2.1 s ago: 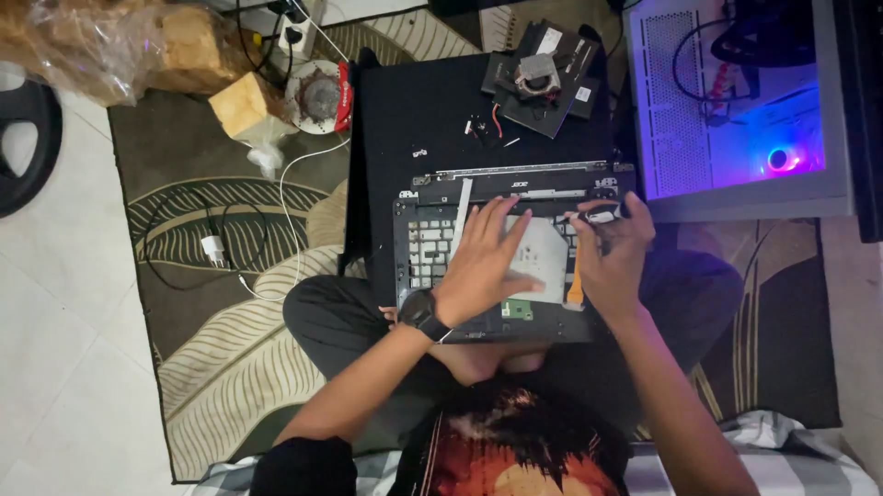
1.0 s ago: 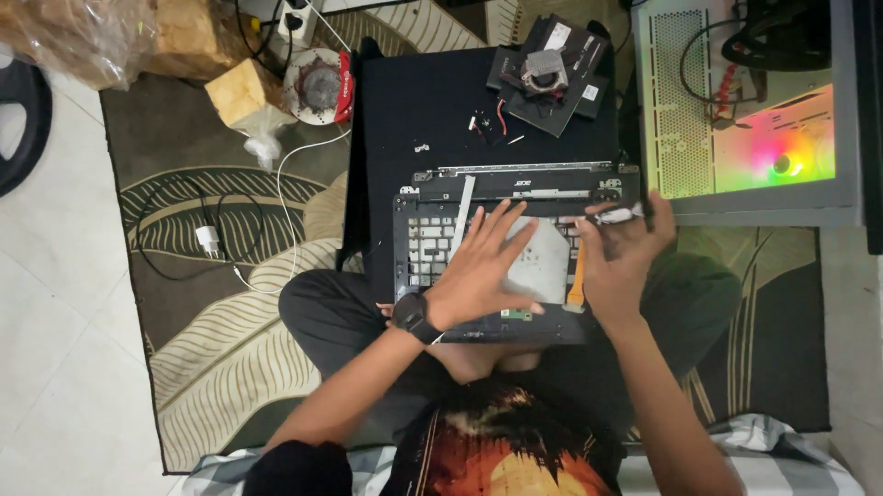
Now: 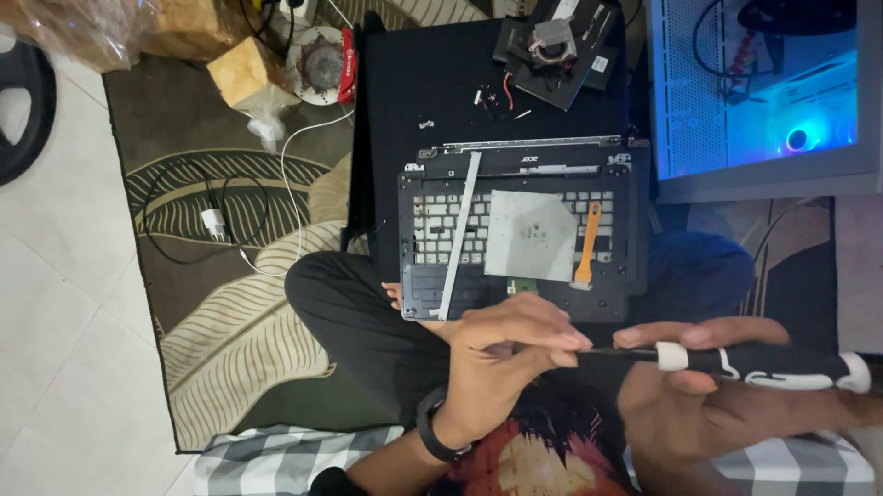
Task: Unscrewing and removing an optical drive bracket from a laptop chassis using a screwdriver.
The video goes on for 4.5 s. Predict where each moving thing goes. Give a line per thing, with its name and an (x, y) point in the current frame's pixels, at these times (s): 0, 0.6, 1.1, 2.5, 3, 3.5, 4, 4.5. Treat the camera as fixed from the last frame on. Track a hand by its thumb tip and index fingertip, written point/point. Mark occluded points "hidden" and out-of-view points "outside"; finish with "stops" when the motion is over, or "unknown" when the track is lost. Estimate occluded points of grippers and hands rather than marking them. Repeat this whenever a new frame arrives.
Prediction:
black and white screwdriver: (738, 364) (712, 366) (713, 355) (588, 194) (589, 187) (581, 195) stops
left hand: (571, 352)/(577, 342) (564, 348)/(573, 340) (576, 344)/(578, 324) (534, 284)/(548, 215) (535, 284)/(548, 215) stops
right hand: (725, 361)/(859, 391) (676, 344)/(832, 386) (649, 311)/(811, 351) (571, 202)/(616, 169) (569, 196)/(619, 152) (571, 204)/(575, 190) (558, 200)/(611, 165) (559, 202)/(582, 180)

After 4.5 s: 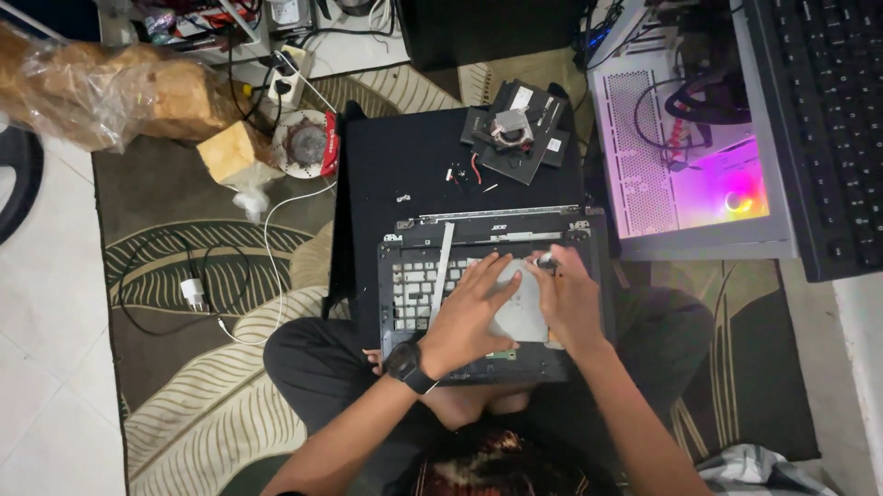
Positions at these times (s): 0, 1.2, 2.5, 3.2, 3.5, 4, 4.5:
black and white screwdriver: (545, 259) (546, 264) (648, 356) (647, 352) (647, 353) (648, 352) (661, 358)
small metal bracket: (403, 198) (403, 198) (398, 199) (403, 188) (402, 179) (399, 164) (399, 164)
left hand: (516, 346)/(522, 277) (516, 346)/(519, 276) (393, 196)/(394, 191) (398, 193)/(402, 192) (401, 165)/(404, 165) (410, 195)/(405, 188) (426, 215)/(428, 214)
right hand: (528, 265)/(547, 244) (545, 273)/(544, 258) (635, 350)/(670, 338) (635, 346)/(669, 334) (638, 348)/(671, 336) (636, 348)/(674, 334) (654, 350)/(693, 339)

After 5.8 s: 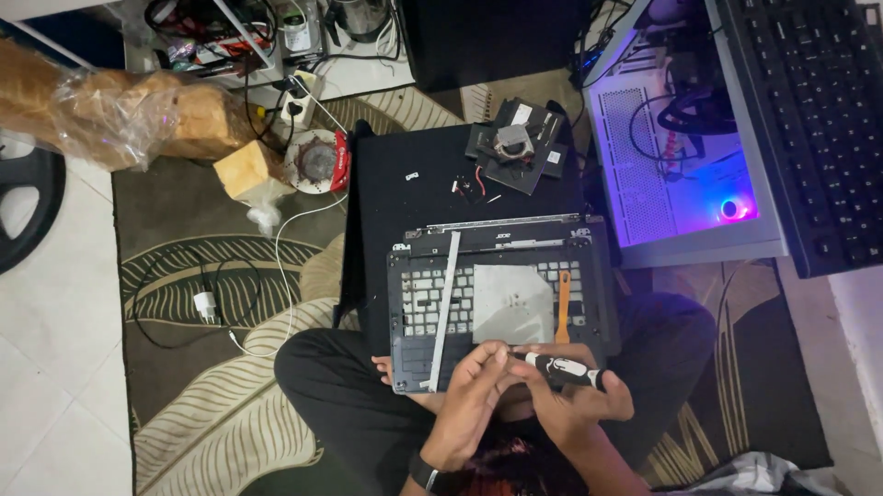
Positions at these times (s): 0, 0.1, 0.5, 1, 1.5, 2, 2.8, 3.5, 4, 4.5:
black and white screwdriver: (560, 368) (557, 366) (563, 353) (566, 302) (508, 245) (495, 252) (537, 249) (585, 293) (586, 298) (588, 315)
left hand: (504, 350)/(518, 357) (502, 345)/(516, 350) (500, 344)/(512, 355) (490, 340)/(497, 334) (520, 326)/(500, 285) (522, 329)/(502, 292) (498, 317)/(484, 292) (505, 332)/(505, 328) stops
right hand: (518, 357)/(594, 378) (520, 359)/(589, 373) (528, 354)/(596, 346) (537, 310)/(610, 293) (498, 259)/(533, 224) (487, 268)/(507, 232) (526, 259)/(568, 211) (552, 307)/(636, 253) (548, 306)/(639, 261) (544, 327)/(642, 297)

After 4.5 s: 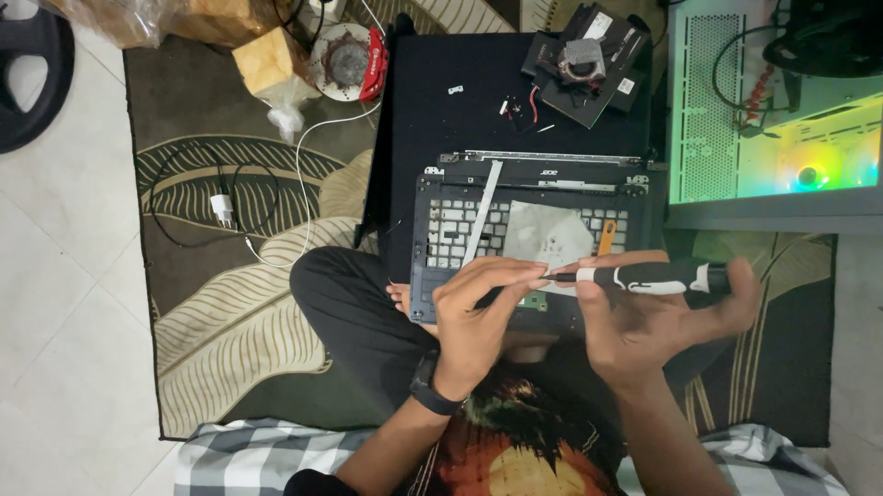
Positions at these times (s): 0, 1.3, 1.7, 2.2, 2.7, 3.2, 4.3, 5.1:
black and white screwdriver: (646, 278) (556, 193) (552, 189) (544, 191) (541, 194) (521, 188) hidden (528, 195)
left hand: (541, 282)/(543, 274) (547, 279)/(518, 227) (548, 279)/(520, 229) (547, 279)/(517, 228) (545, 279)/(518, 228) (547, 278)/(518, 232) (552, 281)/(527, 227) (556, 280)/(530, 224)
right hand: (587, 284)/(721, 267) (538, 208)/(593, 173) (537, 202)/(587, 168) (531, 205)/(576, 170) (527, 208)/(572, 173) (508, 198)/(523, 154) (512, 208)/(499, 185) (527, 213)/(533, 166)

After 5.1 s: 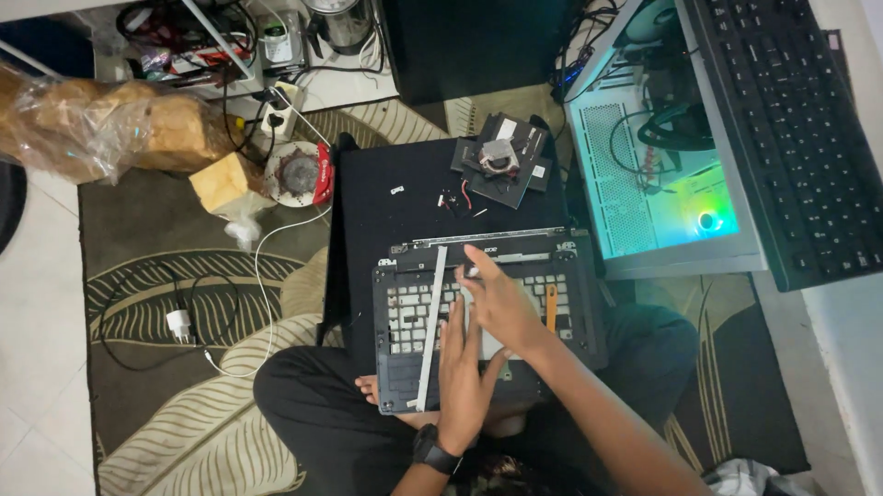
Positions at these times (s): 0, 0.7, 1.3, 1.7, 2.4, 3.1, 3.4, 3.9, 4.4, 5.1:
black and white screwdriver: (470, 273) (467, 272) (463, 272) (462, 276) (463, 275) (461, 277) (465, 278) (465, 271) (488, 266) (525, 302)
right hand: (472, 289)/(470, 247) (460, 296)/(447, 271) (458, 291)/(455, 255) (463, 295)/(458, 258) (456, 289)/(459, 267) (451, 290)/(459, 258) (456, 291)/(462, 259) (458, 288)/(461, 248) (474, 281)/(496, 245) (498, 324)/(513, 273)

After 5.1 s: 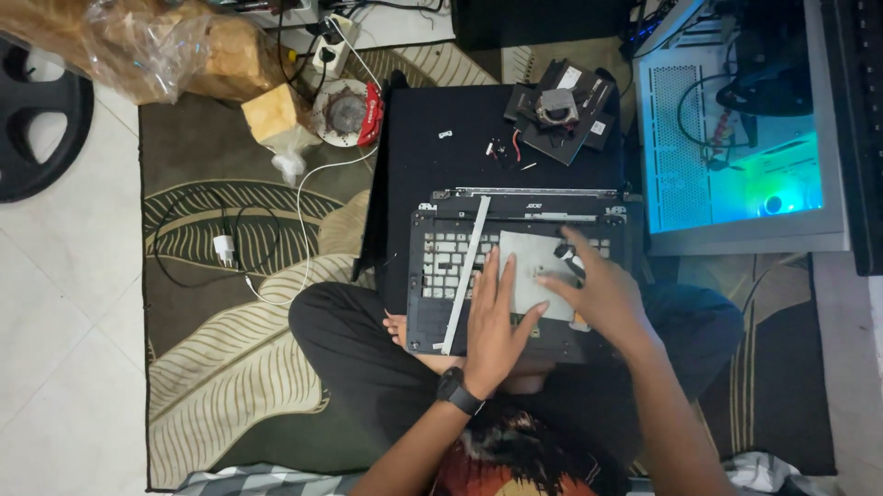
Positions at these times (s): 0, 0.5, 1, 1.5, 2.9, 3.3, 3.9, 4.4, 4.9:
black and white screwdriver: (570, 258) (568, 258) (618, 282) (472, 138) (578, 303) (572, 301) (616, 289) (464, 140) (467, 130)
silver optical drive: (538, 276) (532, 279) (533, 291) (504, 328) (539, 283) stops
small metal bracket: (444, 134) (444, 134) (444, 134) (444, 134) (548, 277) (543, 278) hidden hidden hidden
left hand: (545, 304)/(513, 255) (524, 293)/(486, 248) (521, 284)/(518, 281) (465, 303)/(465, 302) (548, 288)/(549, 272) (545, 286)/(544, 271) (537, 287)/(538, 273) stops
right hand: (539, 277)/(561, 227) (536, 286)/(566, 243) (577, 267)/(583, 266) (465, 145)/(452, 123) (568, 292)/(559, 279) (564, 283)/(551, 272) (580, 271)/(586, 260) (455, 143)/(451, 134) (460, 127)/(458, 125)

